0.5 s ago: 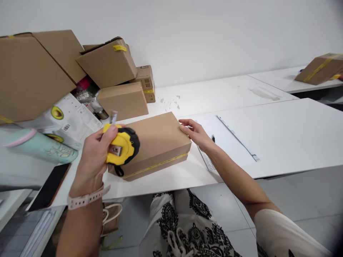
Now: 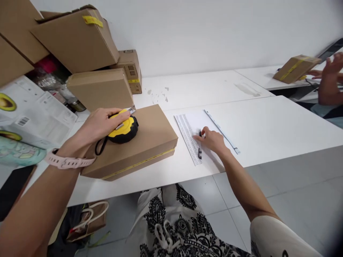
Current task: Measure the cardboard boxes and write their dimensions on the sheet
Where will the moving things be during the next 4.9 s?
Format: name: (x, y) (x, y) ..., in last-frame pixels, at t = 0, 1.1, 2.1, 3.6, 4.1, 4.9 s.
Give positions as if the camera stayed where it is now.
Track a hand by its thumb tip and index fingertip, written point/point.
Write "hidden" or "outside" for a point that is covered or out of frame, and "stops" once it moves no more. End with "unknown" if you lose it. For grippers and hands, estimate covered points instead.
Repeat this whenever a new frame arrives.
yellow and black tape measure: (123, 128) (137, 126) stops
black and clear pen: (200, 144) (226, 131) (222, 138) stops
left hand: (130, 111)/(125, 114) (202, 175)/(207, 155) (205, 172)/(204, 156) stops
right hand: (197, 135)/(202, 135) (200, 136)/(200, 141) (198, 142)/(205, 145) stops

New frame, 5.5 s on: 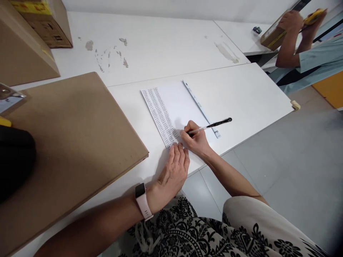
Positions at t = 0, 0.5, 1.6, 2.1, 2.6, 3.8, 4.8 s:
yellow and black tape measure: (14, 158) (14, 158) (14, 158) (7, 130) (54, 174) outside outside
black and clear pen: (208, 126) (208, 127) (184, 131) stops
left hand: (186, 167)/(185, 148) (186, 167)/(185, 148) (195, 176)/(194, 157) unknown
right hand: (179, 132)/(188, 136) (180, 131)/(188, 136) (190, 123)/(180, 112) (185, 121)/(180, 116) unknown

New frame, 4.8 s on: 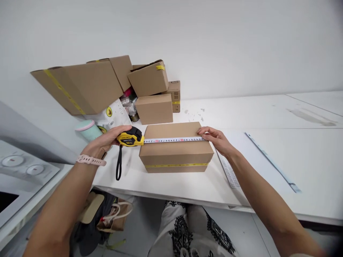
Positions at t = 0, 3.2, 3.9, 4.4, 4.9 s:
cardboard box with yellow tape: (176, 147) (176, 147) (177, 138) (173, 135) (168, 138)
yellow and black tape measure: (130, 137) hidden (139, 161) (133, 139) (196, 210)
right hand: (202, 135)/(201, 135) (210, 139)/(208, 143) (209, 128)/(211, 124) (197, 119)/(203, 119) (193, 99)/(190, 99)

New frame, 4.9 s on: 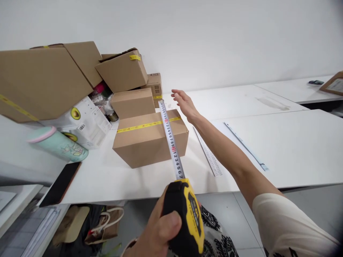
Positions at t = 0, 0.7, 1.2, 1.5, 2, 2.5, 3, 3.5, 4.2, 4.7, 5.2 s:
yellow and black tape measure: (183, 216) (200, 211) (202, 214) (194, 226) (134, 124) (143, 125) hidden hidden hidden hidden hidden
black and clear pen: hidden hidden hidden hidden (225, 158) (230, 138) (245, 167) (259, 159) (249, 159) stops
left hand: (179, 213)/(189, 192) (183, 188)/(204, 185) (186, 194)/(205, 189) (210, 255)/(200, 194) (147, 133)/(127, 105) (183, 157)/(182, 139) (227, 197)/(228, 169) (227, 190)/(228, 169) stops
right hand: (173, 95)/(170, 94) (161, 111)/(167, 113) (160, 110)/(168, 113) (181, 100)/(177, 111) (219, 138)/(221, 142) (235, 145)/(230, 139) (226, 151)/(223, 151) (225, 150)/(229, 156) (220, 154)/(227, 159) stops

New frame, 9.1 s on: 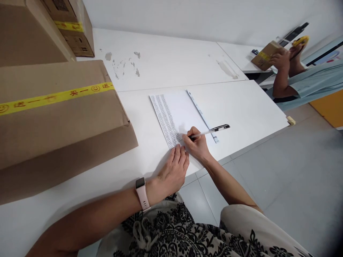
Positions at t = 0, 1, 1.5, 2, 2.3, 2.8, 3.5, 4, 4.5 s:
left hand: (185, 172)/(187, 152) (193, 181)/(194, 160) unknown
right hand: (183, 136)/(190, 140) (190, 132)/(183, 122) (187, 131)/(182, 124) (151, 192)/(140, 181) unknown

